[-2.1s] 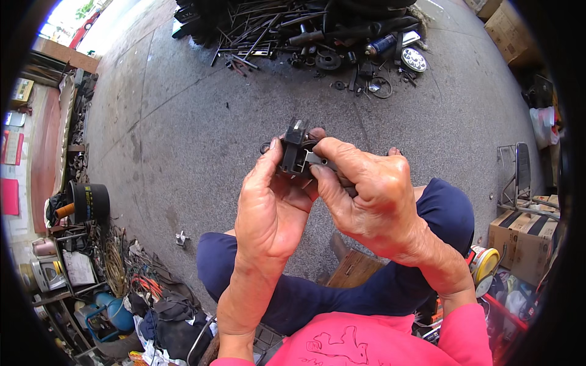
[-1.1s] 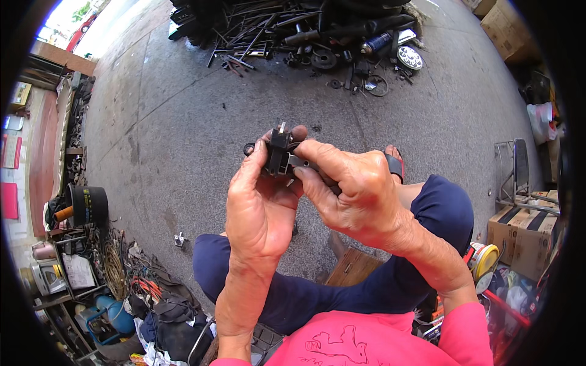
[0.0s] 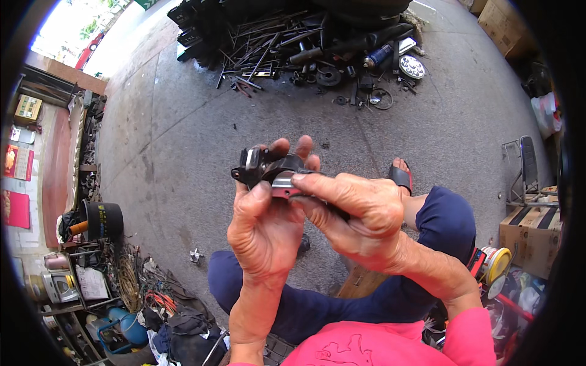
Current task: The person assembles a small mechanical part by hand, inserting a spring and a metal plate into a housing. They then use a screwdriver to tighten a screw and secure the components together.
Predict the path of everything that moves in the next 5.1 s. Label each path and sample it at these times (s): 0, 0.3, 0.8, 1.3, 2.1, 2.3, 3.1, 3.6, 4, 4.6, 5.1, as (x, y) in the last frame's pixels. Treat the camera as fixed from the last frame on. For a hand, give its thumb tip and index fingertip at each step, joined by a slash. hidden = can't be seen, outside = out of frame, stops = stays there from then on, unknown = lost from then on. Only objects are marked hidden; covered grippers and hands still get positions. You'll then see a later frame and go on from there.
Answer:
black plastic housing: (262, 168) (266, 173) (288, 178) (293, 184) (287, 180) (292, 184) (323, 186) (325, 182) (327, 179) (310, 177) (310, 183)
silver metal plate with holes: (285, 184) (285, 182) (306, 177) (309, 187) (302, 183) (306, 180) (326, 133) (329, 128) (329, 129) (326, 169) (329, 183)
small coil spring: hidden hidden hidden hidden hidden hidden (322, 180) (331, 178) (302, 183) (279, 182) (283, 198)
left hand: (259, 186)/(263, 145) (240, 173)/(267, 146) (262, 173)/(285, 169) (270, 173)/(285, 178) (261, 170)/(282, 168) (265, 170)/(291, 166) (289, 176)/(305, 148) (329, 188)/(327, 166) (280, 170)/(303, 160) (259, 170)/(283, 166) (262, 173)/(283, 174)
right hand: (305, 206)/(304, 181) (308, 196)/(305, 171) (324, 188)/(325, 171) (328, 201)/(328, 182) (321, 194)/(317, 177) (325, 184)/(327, 178) (335, 143)/(332, 141) (338, 138)/(334, 137) (337, 139)/(334, 136) (342, 178)/(346, 167) (341, 191)/(344, 179)

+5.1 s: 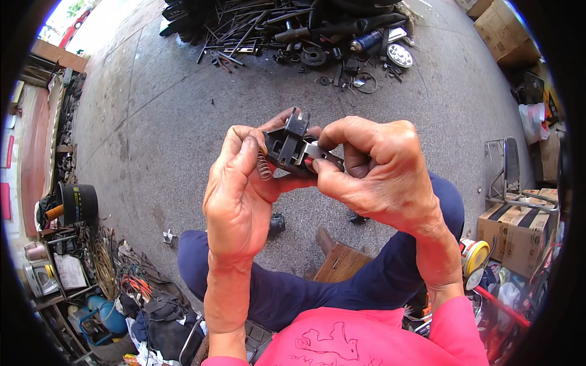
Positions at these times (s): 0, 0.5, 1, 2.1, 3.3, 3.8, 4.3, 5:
black plastic housing: (293, 149) (299, 149) (287, 139) (308, 185) (287, 164) (287, 170) (278, 185) (289, 168)
silver metal plate with holes: (314, 152) (324, 159) (313, 144) (327, 179) (310, 148) (312, 162) (305, 190) (292, 152)
small coil spring: (263, 166) (275, 174) (240, 170) hidden hidden hidden hidden hidden
left hand: (240, 136)/(263, 138) (250, 140)/(273, 140) (225, 139)/(244, 146) (256, 150)/(284, 155) (237, 166)/(288, 134) (259, 180)/(298, 146) (254, 218)/(295, 151) (262, 143)/(308, 145)
right hand: (327, 162)/(330, 149) (332, 161)/(333, 149) (316, 160)/(326, 124) (356, 207)/(336, 166) (311, 170)/(319, 159) (315, 183)/(315, 164) (317, 200)/(318, 174) (330, 149)/(329, 147)

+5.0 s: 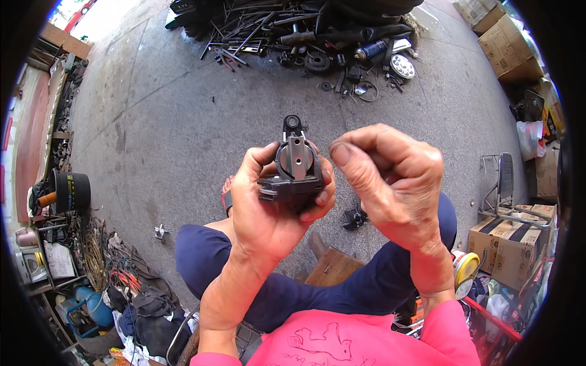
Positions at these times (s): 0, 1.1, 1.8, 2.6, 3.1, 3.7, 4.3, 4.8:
black plastic housing: (293, 172) (296, 193) (286, 199) (290, 168) (279, 171) (268, 180) (268, 168) (281, 169)
silver metal plate with holes: (297, 156) (304, 191) (297, 208) (311, 163) (293, 169) (275, 183) (280, 182) (283, 175)
red-handled screwdriver: hidden hidden hidden (368, 215) (371, 234) hidden hidden hidden
left hand: (267, 145)/(313, 151) (270, 158)/(319, 162) (258, 170)/(309, 162) (253, 129)/(311, 155) (252, 124)/(273, 162) (244, 129)/(277, 168) (257, 171)/(259, 148) (253, 150)/(274, 169)
right hand: (337, 156)/(335, 154) (320, 187)/(313, 167) (317, 208)/(307, 188) (332, 146)/(333, 156) (308, 169)/(324, 204) (296, 188)/(297, 221) (314, 200)/(317, 228) (298, 202)/(296, 222)

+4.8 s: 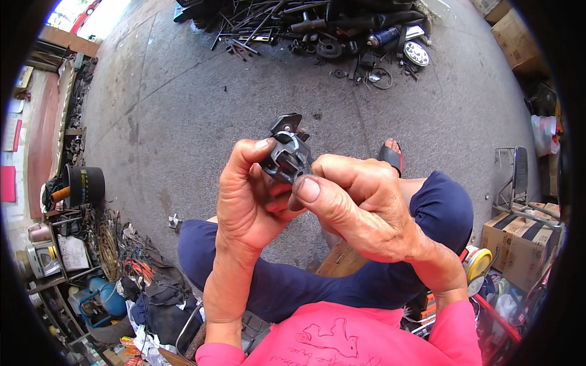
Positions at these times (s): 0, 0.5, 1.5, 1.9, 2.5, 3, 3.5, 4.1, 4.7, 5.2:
black plastic housing: (287, 154) (275, 146) (263, 143) (275, 145) (301, 126) (295, 107) (277, 115) (313, 80) (311, 100) (315, 129)
silver metal plate with holes: (289, 160) (284, 157) (278, 152) (279, 148) (316, 123) (295, 111) (278, 114) (308, 77) (309, 101) (317, 130)
small coil spring: hidden hidden hidden (252, 161) hidden hidden hidden hidden (270, 106) hidden
red-handled screwdriver: hidden hidden (334, 235) (348, 214) (365, 188) (366, 180) (365, 160) (357, 151) (361, 159) (368, 166)
left hand: (260, 136)/(281, 155) (254, 142)/(263, 142) (238, 148)/(259, 136) (240, 128)/(266, 148) (271, 124)/(285, 126) (284, 69)/(286, 82) (281, 77)/(284, 87) (271, 56)/(293, 82) (277, 62)/(294, 94) (284, 71)/(331, 114)
right hand: (303, 187)/(302, 209) (302, 187)/(317, 206) (299, 158)/(306, 200) (300, 152)/(300, 196) (344, 111)/(340, 149) (302, 124)/(313, 149) (287, 90)/(313, 125) (331, 61)/(335, 95) (335, 75)/(340, 111) (329, 83)/(336, 126)

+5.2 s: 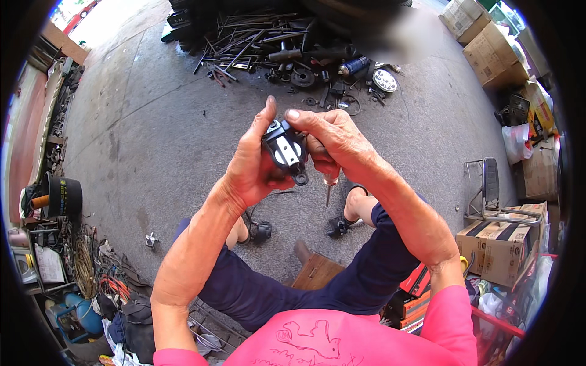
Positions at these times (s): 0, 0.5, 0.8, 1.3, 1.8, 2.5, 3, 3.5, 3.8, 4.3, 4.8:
black plastic housing: (286, 150) (254, 124) (262, 125) (269, 133) (263, 127) (279, 163) (276, 158) (257, 136) (256, 140) (254, 137) (258, 145)
silver metal plate with holes: (287, 151) (255, 120) (269, 126) (275, 135) (269, 124) (287, 165) (279, 152) (257, 132) (254, 132) (254, 127) (265, 135)
red-handled screwdriver: (331, 180) hidden hidden hidden hidden (357, 136) (355, 117) (379, 117) (409, 130) (386, 168) (325, 180)
left hand: (262, 101)/(299, 138) (230, 105)/(260, 113) (238, 103)/(263, 115) (253, 104)/(272, 121) (246, 103)/(269, 116) (278, 123)/(280, 150) (276, 120)/(281, 147) (252, 111)/(273, 138) (249, 115)/(272, 137) (235, 116)/(268, 122) (235, 117)/(270, 128)
right hand: (297, 111)/(303, 148) (289, 131)/(294, 118) (283, 144)/(283, 126) (286, 147)/(290, 139) (289, 142)/(289, 129) (298, 175)/(299, 161) (303, 155)/(298, 147) (465, 66)/(442, 66) (528, 114)/(512, 101) (501, 167)/(488, 156) (355, 181)/(342, 184)

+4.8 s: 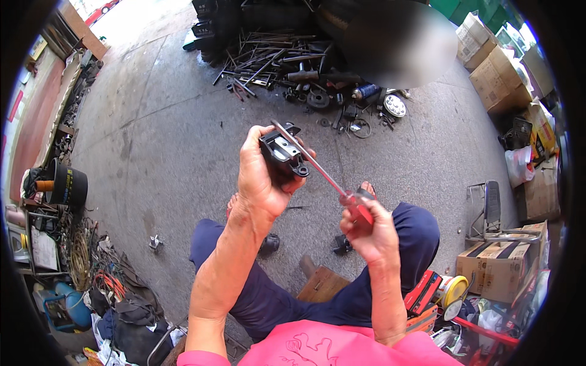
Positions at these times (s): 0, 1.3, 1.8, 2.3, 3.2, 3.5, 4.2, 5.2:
black plastic housing: (285, 153) (290, 168) (294, 179) (308, 198) (328, 219) (328, 218) (317, 200) (277, 201)
silver metal plate with holes: (286, 147) hidden (339, 187) (339, 187) (339, 187) (339, 187) (339, 187) hidden
small coil spring: hidden hidden hidden hidden (337, 210) (334, 213) (321, 201) hidden
red-handled screwdriver: (341, 192) (330, 246) (369, 180) (343, 170) (389, 190) (386, 194) (403, 190) (341, 187)
left hand: (266, 125)/(298, 139) (276, 136)/(315, 149) (287, 147)/(322, 159) (295, 166)/(333, 175) (320, 183)/(334, 198) (317, 180)/(332, 197) (303, 165)/(324, 179) (254, 174)/(281, 182)
right hand: (368, 194)/(356, 197) (342, 268)/(339, 265) (331, 205)/(334, 199) (322, 204)/(321, 193) (345, 211)/(343, 203) (340, 214)/(338, 205) (367, 204)/(359, 193) (331, 190)/(332, 199)

